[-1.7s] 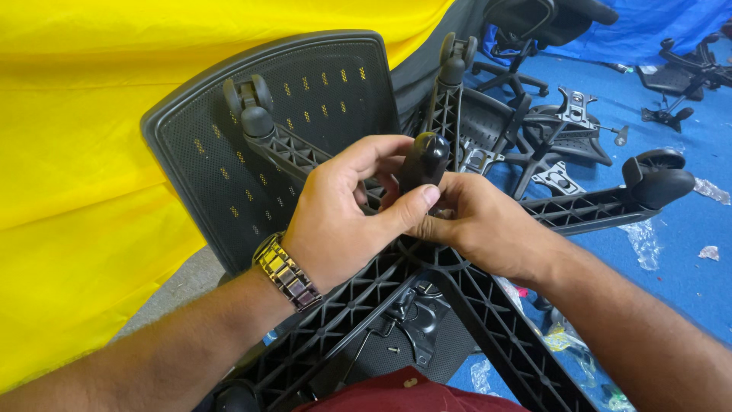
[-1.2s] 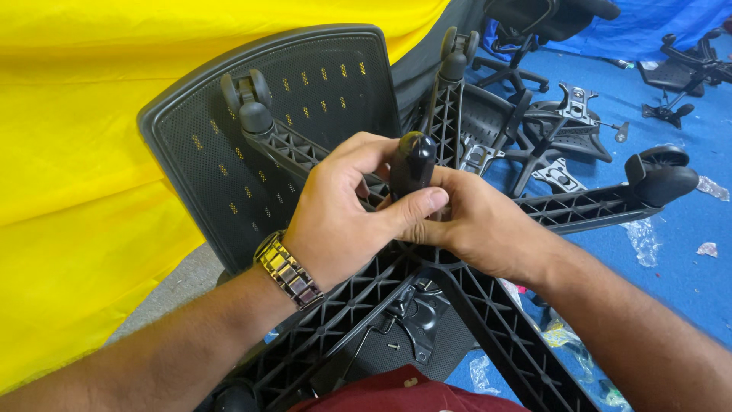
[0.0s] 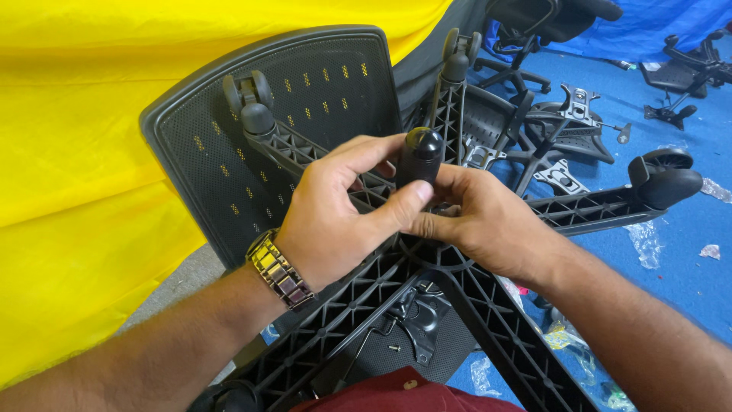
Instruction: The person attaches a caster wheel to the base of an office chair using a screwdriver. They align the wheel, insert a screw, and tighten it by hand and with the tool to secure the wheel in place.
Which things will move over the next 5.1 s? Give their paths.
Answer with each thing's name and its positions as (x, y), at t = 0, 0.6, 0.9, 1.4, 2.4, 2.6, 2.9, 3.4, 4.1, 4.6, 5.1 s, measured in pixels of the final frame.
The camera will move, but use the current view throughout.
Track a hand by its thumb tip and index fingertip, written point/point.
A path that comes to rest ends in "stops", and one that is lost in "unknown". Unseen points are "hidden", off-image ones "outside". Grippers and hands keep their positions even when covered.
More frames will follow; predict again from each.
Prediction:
black-handled screwdriver: (417, 167) (420, 168) (415, 172) (408, 176) (413, 170) (409, 175) (413, 179) (401, 174) (413, 169) stops
left hand: (420, 196)/(415, 137) (424, 200)/(410, 143) (427, 203)/(418, 144) (432, 207)/(418, 146) (424, 202)/(415, 146) (428, 203)/(418, 156) (432, 209)/(418, 158) (429, 201)/(412, 157) (421, 202)/(414, 140) (427, 206)/(418, 147) (426, 204)/(417, 138)
right hand: (400, 221)/(392, 194) (402, 222)/(389, 194) (403, 223)/(390, 206) (397, 224)/(386, 193) (402, 226)/(393, 207) (400, 225)/(387, 198) (400, 224)/(390, 190) (394, 225)/(380, 207) (403, 225)/(394, 209) (402, 229)/(388, 208) (402, 224)/(391, 204)

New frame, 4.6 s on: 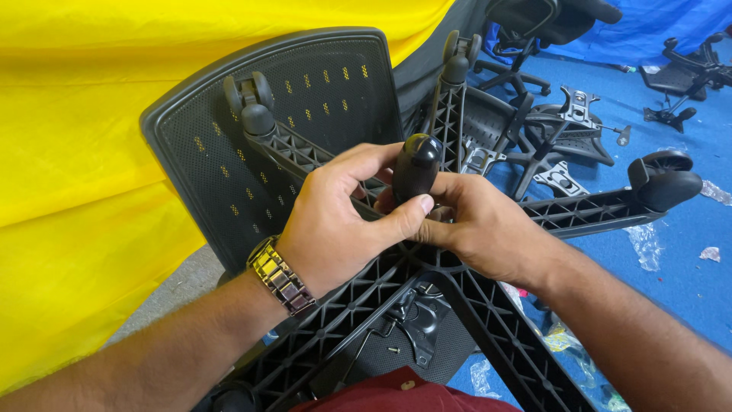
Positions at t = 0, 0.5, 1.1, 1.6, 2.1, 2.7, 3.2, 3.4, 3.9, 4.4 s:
black-handled screwdriver: (414, 175) (417, 171) (405, 172) (417, 173) (422, 168) (428, 161) (428, 165) (425, 158) (430, 169) (423, 161)
left hand: (427, 207)/(419, 148) (426, 205)/(417, 139) (428, 200)/(414, 151) (431, 202)/(423, 139) (437, 200)/(425, 134) (438, 182)/(424, 129) (447, 192)/(428, 135) (434, 182)/(425, 127) (451, 195)/(431, 143) (439, 184)/(423, 134)
right hand: (402, 230)/(388, 209) (403, 225)/(392, 205) (401, 228)/(388, 204) (410, 230)/(402, 211) (411, 220)/(402, 185) (409, 217)/(404, 190) (413, 219)/(410, 180) (408, 216)/(401, 192) (409, 221)/(404, 176) (404, 220)/(393, 192)

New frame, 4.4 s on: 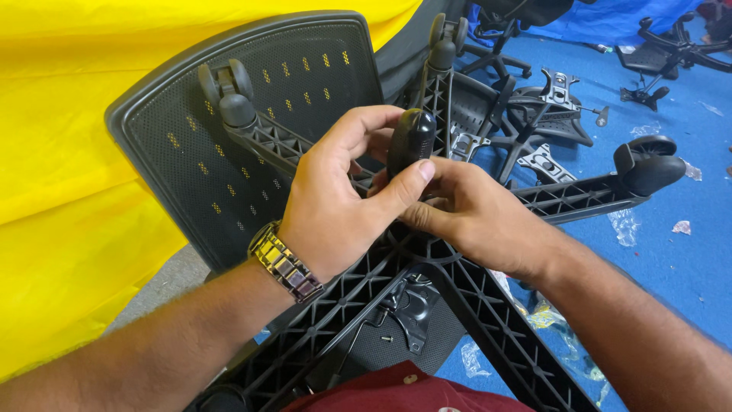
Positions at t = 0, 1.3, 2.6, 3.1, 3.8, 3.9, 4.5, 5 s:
black-handled screwdriver: (409, 150) (419, 161) (408, 154) (405, 150) (407, 158) (404, 152) (418, 163) (412, 151)
left hand: (427, 172)/(409, 121) (438, 191)/(417, 129) (428, 176)/(412, 125) (423, 170)/(407, 112) (428, 180)/(416, 119) (420, 171)/(411, 108) (436, 190)/(416, 131) (424, 176)/(412, 114)
right hand: (393, 211)/(381, 183) (395, 216)/(384, 168) (393, 217)/(379, 187) (390, 214)/(384, 199) (392, 221)/(383, 187) (392, 216)/(380, 195) (396, 216)/(390, 176) (396, 215)/(392, 180)

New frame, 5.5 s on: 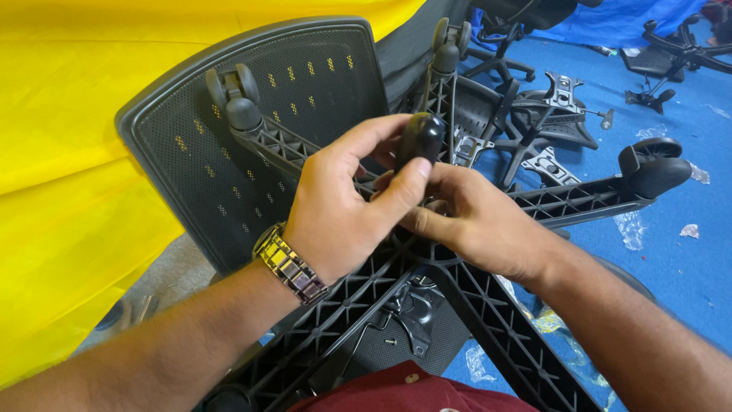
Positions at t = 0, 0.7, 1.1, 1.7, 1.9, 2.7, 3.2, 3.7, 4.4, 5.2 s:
black-handled screwdriver: (419, 150) (422, 134) (435, 100) (467, 118) (474, 129) (458, 189) (454, 192) (465, 173) (456, 168) (465, 165)
left hand: (426, 166)/(417, 116) (432, 160)/(417, 104) (434, 113)/(428, 64) (471, 141)/(458, 76) (477, 155)/(465, 89) (481, 218)/(465, 150) (486, 224)/(461, 166) (491, 192)/(471, 150) (476, 197)/(464, 146) (481, 191)/(468, 143)
right hand: (399, 218)/(385, 190) (401, 197)/(394, 179) (413, 155)/(400, 137) (446, 173)/(431, 155) (452, 182)/(438, 176) (460, 246)/(449, 226) (452, 239)/(440, 197) (456, 225)/(445, 187) (432, 216)/(436, 177) (451, 215)/(448, 191)

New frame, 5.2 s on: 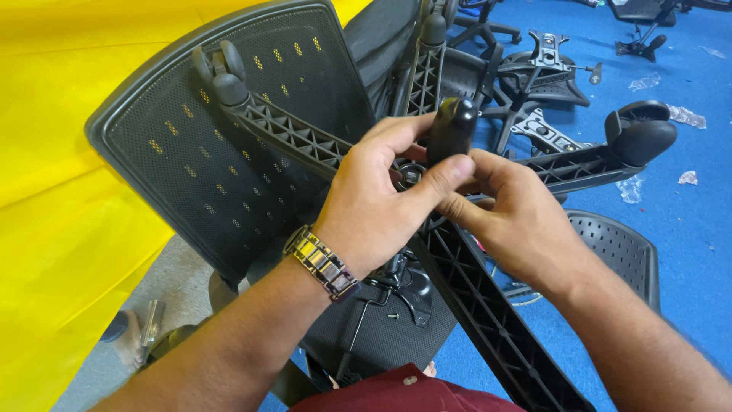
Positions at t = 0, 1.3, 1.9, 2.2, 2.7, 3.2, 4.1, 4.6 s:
black-handled screwdriver: (448, 142) (462, 146) (446, 156) (451, 153) (447, 159) (457, 157) (450, 150) (449, 152)
left hand: (466, 169)/(450, 119) (469, 173)/(464, 119) (474, 193)/(445, 117) (476, 187)/(456, 102) (473, 184)/(466, 107) (477, 181)/(462, 93) (467, 166)/(452, 99) (472, 162)/(468, 96)
right hand: (438, 196)/(434, 170) (437, 193)/(431, 167) (430, 212)/(424, 168) (439, 207)/(425, 171) (433, 213)/(430, 169) stops

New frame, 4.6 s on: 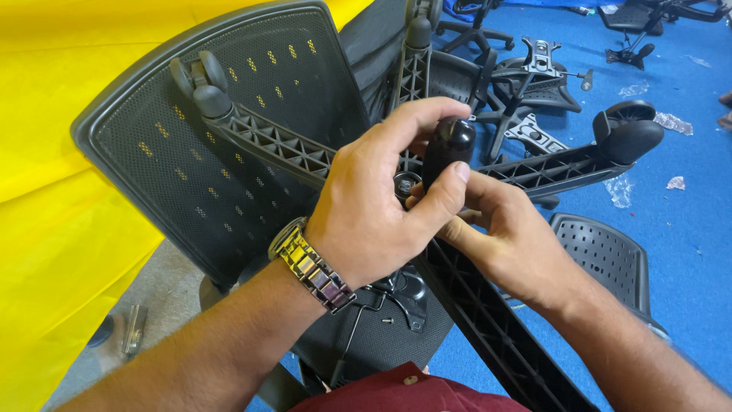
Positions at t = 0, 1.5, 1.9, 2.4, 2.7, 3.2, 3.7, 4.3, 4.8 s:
black-handled screwdriver: (447, 157) (447, 158) (442, 157) (454, 162) (447, 153) (454, 148) (454, 153) (466, 158) (462, 149)
left hand: (470, 167)/(467, 102) (474, 175)/(467, 107) (467, 167)/(466, 111) (478, 183)/(474, 115) (447, 172)/(450, 111) (471, 156)/(465, 101) (463, 163)/(474, 112) (468, 160)/(482, 122) (460, 149)/(464, 123)
right hand: (429, 218)/(421, 184) (430, 218)/(430, 175) (428, 225)/(425, 193) (433, 222)/(434, 191) (433, 220)/(424, 191) (434, 219)/(426, 194) (433, 218)/(422, 199) (441, 214)/(435, 182) (435, 221)/(431, 183)

